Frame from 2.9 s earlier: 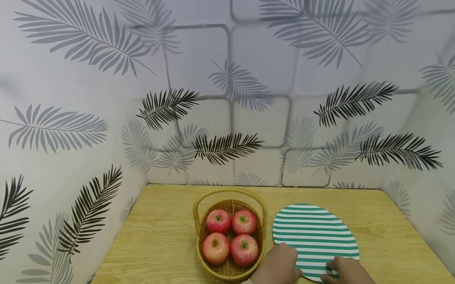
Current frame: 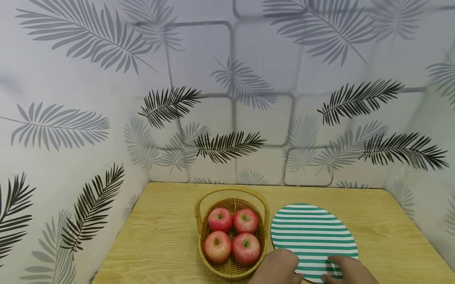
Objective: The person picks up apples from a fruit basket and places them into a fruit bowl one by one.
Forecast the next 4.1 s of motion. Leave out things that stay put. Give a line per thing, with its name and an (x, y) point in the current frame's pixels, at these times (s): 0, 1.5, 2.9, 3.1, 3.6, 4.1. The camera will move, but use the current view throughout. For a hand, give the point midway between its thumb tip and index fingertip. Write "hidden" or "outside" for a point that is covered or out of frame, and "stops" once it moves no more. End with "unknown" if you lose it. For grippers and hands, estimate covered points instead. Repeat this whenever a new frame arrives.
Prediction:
left hand: (290, 265) (256, 252) (221, 259) (221, 260) (220, 259) (218, 257)
right hand: (316, 261) (292, 250) (270, 248) (271, 248) (270, 248) (263, 246)

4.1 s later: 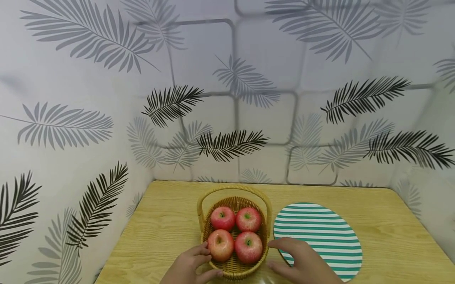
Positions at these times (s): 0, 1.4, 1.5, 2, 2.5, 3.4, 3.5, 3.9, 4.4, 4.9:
right hand: (265, 245) (247, 241) (246, 240) (243, 240) (242, 240) (243, 240) (242, 241) (243, 239) (244, 238) (249, 237)

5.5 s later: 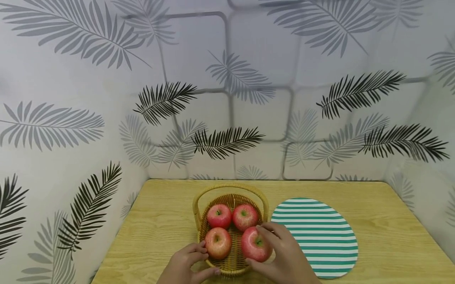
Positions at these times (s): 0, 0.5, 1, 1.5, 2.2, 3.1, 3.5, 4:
red apple: (257, 244) (268, 245) (280, 240) (291, 227) (293, 218) stops
right hand: (249, 237) (260, 237) (272, 232) (282, 221) (284, 211) stops

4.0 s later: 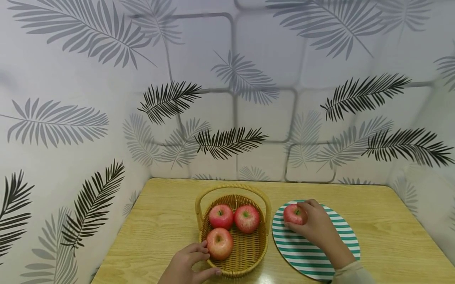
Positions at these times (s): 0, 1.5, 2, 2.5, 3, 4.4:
right hand: (287, 209) (277, 228) (270, 234) (257, 239) (247, 241) (228, 236)

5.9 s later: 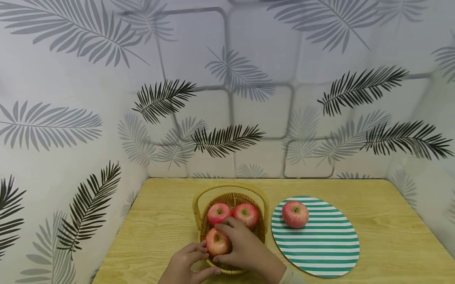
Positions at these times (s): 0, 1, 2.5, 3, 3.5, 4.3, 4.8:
red-yellow apple: (219, 242) (223, 241) (243, 241) (253, 242) (257, 242) (267, 240) (271, 241)
right hand: (216, 234) (220, 232) (239, 232) (249, 234) (253, 233) (262, 232) (266, 233)

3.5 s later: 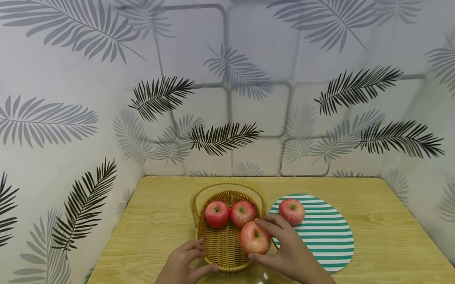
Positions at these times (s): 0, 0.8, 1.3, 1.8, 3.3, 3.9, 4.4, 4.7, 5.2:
red-yellow apple: (255, 239) (265, 238) (268, 238) (278, 240) (305, 241) (311, 239) (315, 232) (317, 228) (319, 222)
right hand: (251, 231) (260, 229) (264, 231) (271, 232) (295, 231) (302, 229) (305, 223) (307, 219) (310, 213)

